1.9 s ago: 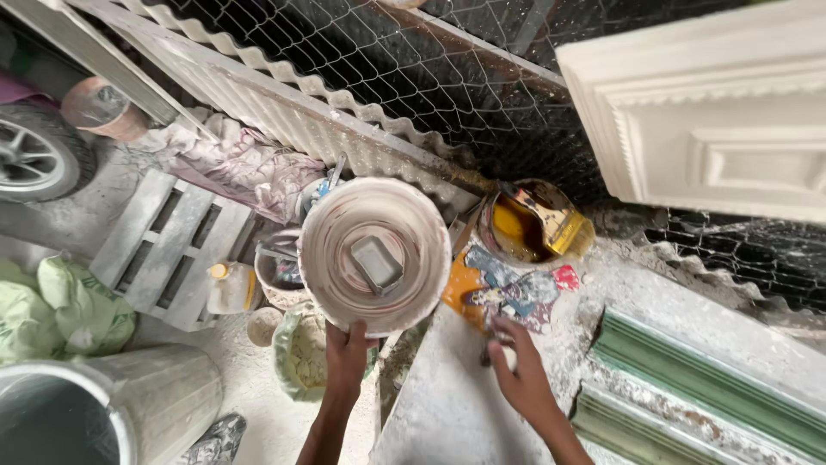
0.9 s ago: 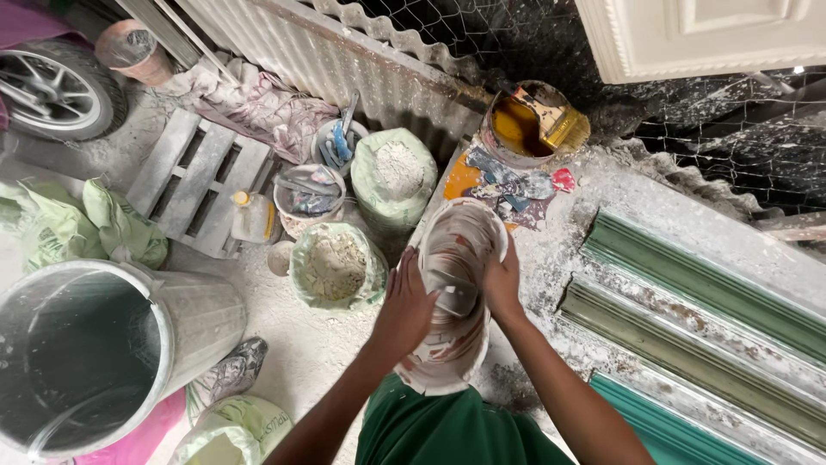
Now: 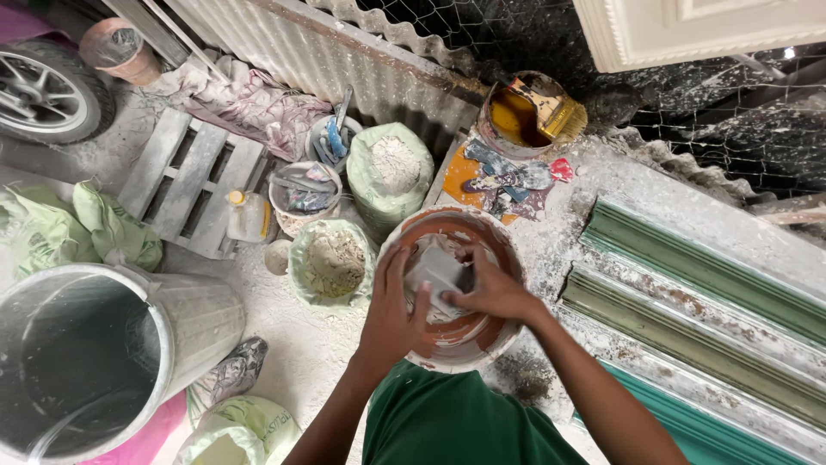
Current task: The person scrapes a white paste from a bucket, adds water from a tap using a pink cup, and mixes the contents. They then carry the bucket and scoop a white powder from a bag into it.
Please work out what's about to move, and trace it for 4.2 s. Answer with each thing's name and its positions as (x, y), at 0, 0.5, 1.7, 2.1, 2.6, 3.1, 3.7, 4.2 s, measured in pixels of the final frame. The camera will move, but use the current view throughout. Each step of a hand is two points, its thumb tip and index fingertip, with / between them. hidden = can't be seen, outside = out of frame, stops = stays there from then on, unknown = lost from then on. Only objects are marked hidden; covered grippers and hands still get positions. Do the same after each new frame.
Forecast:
plaster-coated terracotta-colored bucket: (448, 289) (451, 283) (449, 279) (449, 281) (460, 279) (547, 310) (549, 330) (524, 307)
small black rectangular scoop container: (438, 278) (460, 268) (448, 252) (336, 227) (353, 245) (374, 246) (483, 200) (480, 214)
left hand: (427, 287)/(403, 248) (448, 256)/(429, 232) (473, 275)/(429, 232) (315, 223)/(309, 213) (354, 237)/(355, 246) (379, 246)/(357, 231) (448, 188)/(468, 197) (426, 198)/(436, 201)
right hand: (445, 301)/(458, 255) (480, 271)/(479, 242) (487, 249)/(445, 266) (480, 276)/(478, 272) (515, 285)/(518, 268) (598, 338)/(594, 312) (601, 367)/(603, 342) (593, 326)/(590, 304)

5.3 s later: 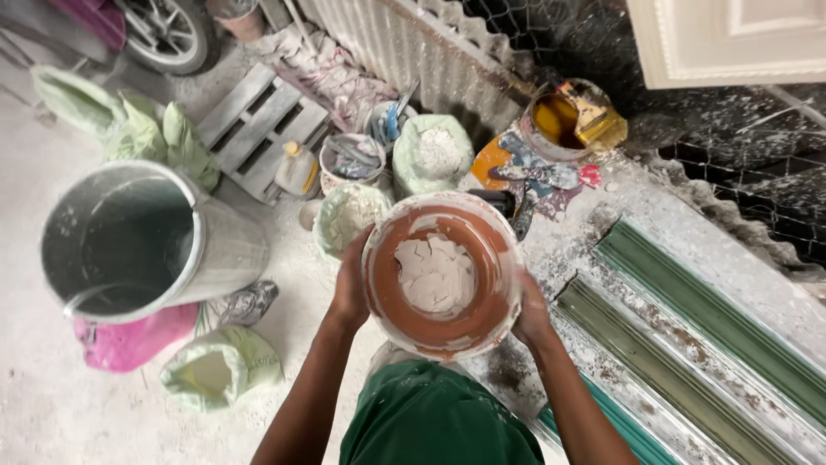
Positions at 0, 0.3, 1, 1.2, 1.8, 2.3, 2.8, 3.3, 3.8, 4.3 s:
plaster-coated terracotta-colored bucket: (443, 275) (456, 282) (475, 333) (484, 363) (486, 338) (439, 266) (435, 261) (411, 253) (378, 248) (373, 238)
dark-handled putty knife: (525, 209) (525, 209) (525, 209) (525, 209) (541, 207) (428, 257) (458, 274) (418, 185) (334, 221) (341, 189)
left hand: (352, 239)/(378, 226) (437, 278)/(417, 243) (509, 214)/(520, 212) (521, 250)/(537, 220) (537, 209)/(529, 199) (436, 272)/(436, 260) (440, 271)/(441, 263) (379, 182)/(411, 181) (316, 204)/(321, 204) (308, 194)/(337, 191)
right hand: (519, 264)/(499, 254) (484, 261)/(512, 241) (539, 357)/(557, 333) (548, 396)/(561, 380) (557, 366)/(565, 345) (516, 237)/(499, 233) (512, 220)/(483, 223) (476, 206)/(465, 204) (415, 179)/(415, 180) (372, 176)/(378, 173)

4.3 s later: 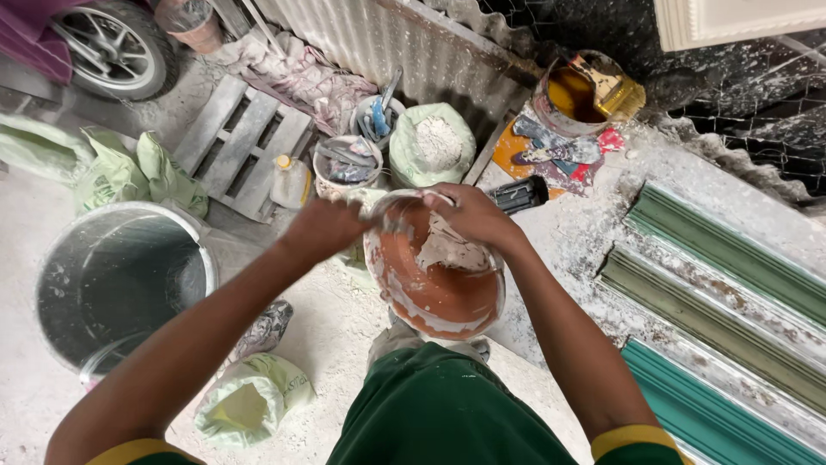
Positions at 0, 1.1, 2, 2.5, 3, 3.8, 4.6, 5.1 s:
plaster-coated terracotta-colored bucket: (435, 264) (433, 259) (442, 277) (440, 278) (440, 285) (454, 275) (453, 291) (457, 285)
dark-handled putty knife: (383, 217) (392, 275) (453, 285) (459, 297) (461, 287) (469, 257) (485, 299) (508, 334)
left hand: (353, 229)/(382, 220) (364, 309)/(368, 290) (433, 272)/(433, 274) (445, 272)/(446, 273) (448, 281)/(445, 281) (472, 256)/(461, 266) (499, 311)/(491, 313) (499, 363)/(492, 335)
right hand: (427, 201)/(425, 195) (446, 201)/(442, 195) (439, 212)/(428, 207) (441, 217)/(433, 215) (435, 224)/(422, 215) (470, 217)/(455, 210) (487, 246)/(470, 231) (512, 245)/(496, 227)

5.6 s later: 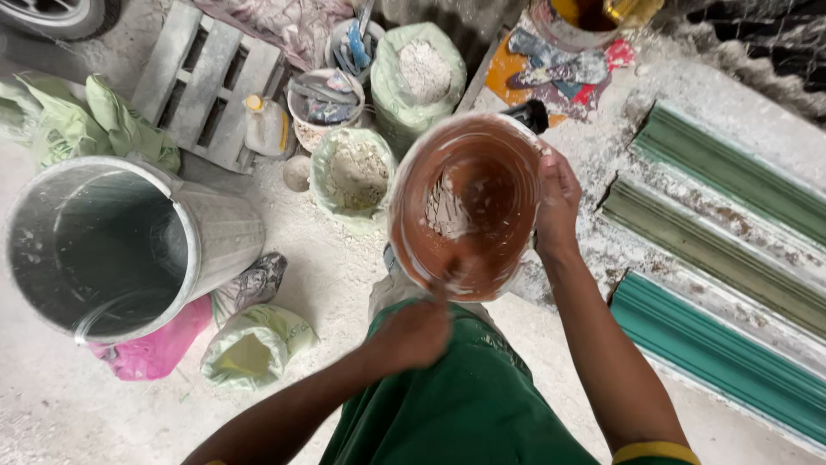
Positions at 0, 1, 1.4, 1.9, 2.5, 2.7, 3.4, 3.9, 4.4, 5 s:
plaster-coated terracotta-colored bucket: (466, 207) (438, 218) (450, 210) (494, 234) (513, 251) (416, 234) (345, 143) (441, 139) (556, 227) (536, 206)
small black rectangular scoop container: (527, 116) (527, 116) (527, 116) (527, 116) (527, 116) (527, 116) (527, 116) (527, 116) (518, 127) (558, 107)
dark-handled putty knife: (441, 291) (373, 194) (409, 220) (493, 96) (563, 63) stops
left hand: (450, 320)/(437, 271) (350, 215)/(376, 190) (388, 209)/(400, 197) (493, 83)/(495, 72) (511, 96)/(518, 97) (388, 185)/(404, 195) (313, 218)/(277, 160) (339, 108)/(370, 100) (511, 150)/(505, 101) (627, 6)/outside
right hand: (545, 158)/(530, 144) (471, 171)/(461, 153) (509, 176)/(499, 157) (547, 273)/(574, 246) (571, 294)/(564, 281) (533, 203)/(518, 191) (398, 145)/(373, 138) (543, 132)/(521, 116) (622, 250)/(622, 232) (607, 214)/(600, 196)

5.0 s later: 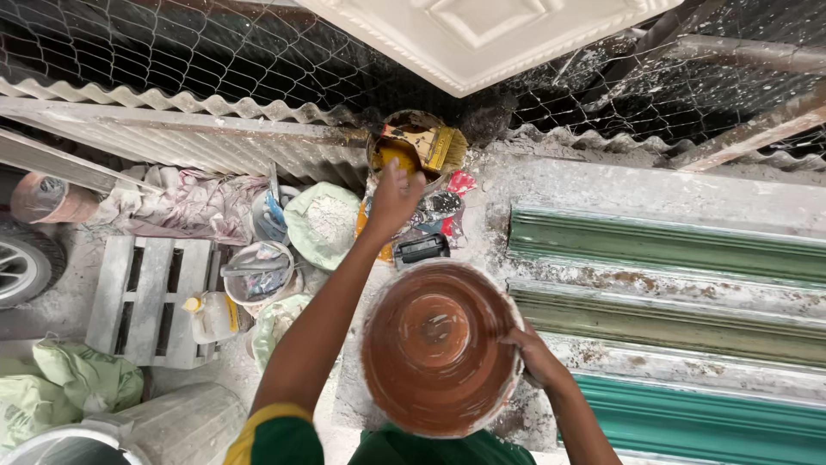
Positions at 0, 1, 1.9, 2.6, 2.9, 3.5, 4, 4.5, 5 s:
plaster-coated terracotta-colored bucket: (440, 349) (427, 354) (426, 339) (378, 370) (368, 380) (368, 370) (357, 371) (366, 366) (343, 415)
wide yellow-bristled paintbrush: (432, 146) (407, 133) (346, 145) (379, 337) hidden hidden hidden (350, 402) (351, 355)
left hand: (423, 175)/(395, 156) (413, 135)/(409, 123) (320, 153)/(337, 143) (389, 346)/(387, 330) (390, 363)/(385, 344) (338, 405)/(341, 397) (382, 362)/(377, 346) (372, 408)/(369, 388) (342, 361)/(348, 345)
right hand: (504, 338)/(499, 311) (490, 330)/(483, 326) (487, 327)/(481, 332) (435, 405)/(443, 344) (421, 439)/(425, 382) (407, 432)/(431, 385) (407, 441)/(427, 381) (407, 430)/(434, 383) (379, 403)/(386, 349)

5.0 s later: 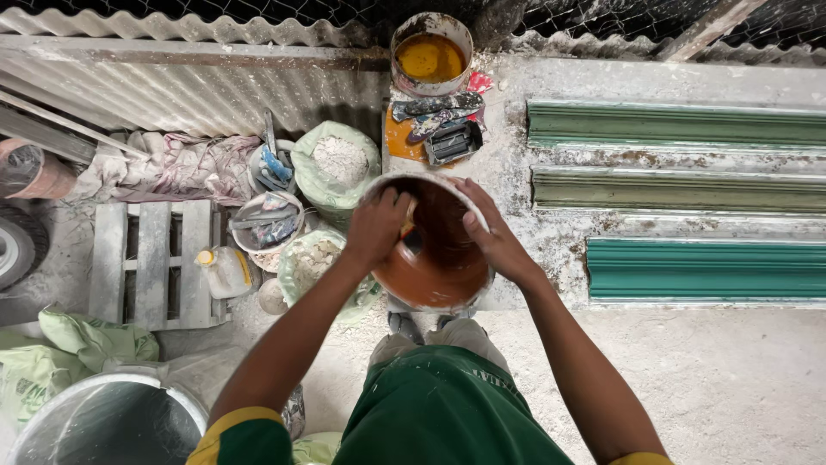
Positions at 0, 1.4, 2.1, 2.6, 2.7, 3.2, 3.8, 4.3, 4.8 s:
plaster-coated terracotta-colored bucket: (426, 243) (421, 229) (429, 217) (432, 214) (428, 220) (437, 222) (442, 225) (433, 227) (436, 222)
wide yellow-bristled paintbrush: (409, 222) (425, 210) (437, 226) (407, 222) (404, 224) (440, 215) (441, 222) (405, 225) (385, 228)
left hand: (406, 221)/(409, 207) (431, 222)/(420, 225) (432, 234)/(436, 200) (400, 224)/(393, 190) (409, 237)/(383, 223) (455, 201)/(446, 197) (425, 212)/(423, 209) (401, 227)/(393, 221) (400, 235)/(374, 238)
right hand: (464, 216)/(456, 186) (392, 178)/(379, 171) (395, 160)/(380, 161) (389, 166)/(372, 170) (390, 171)/(376, 169) (398, 182)/(380, 181) (402, 191)/(383, 191) (390, 187)/(374, 185) (399, 171)/(381, 171)

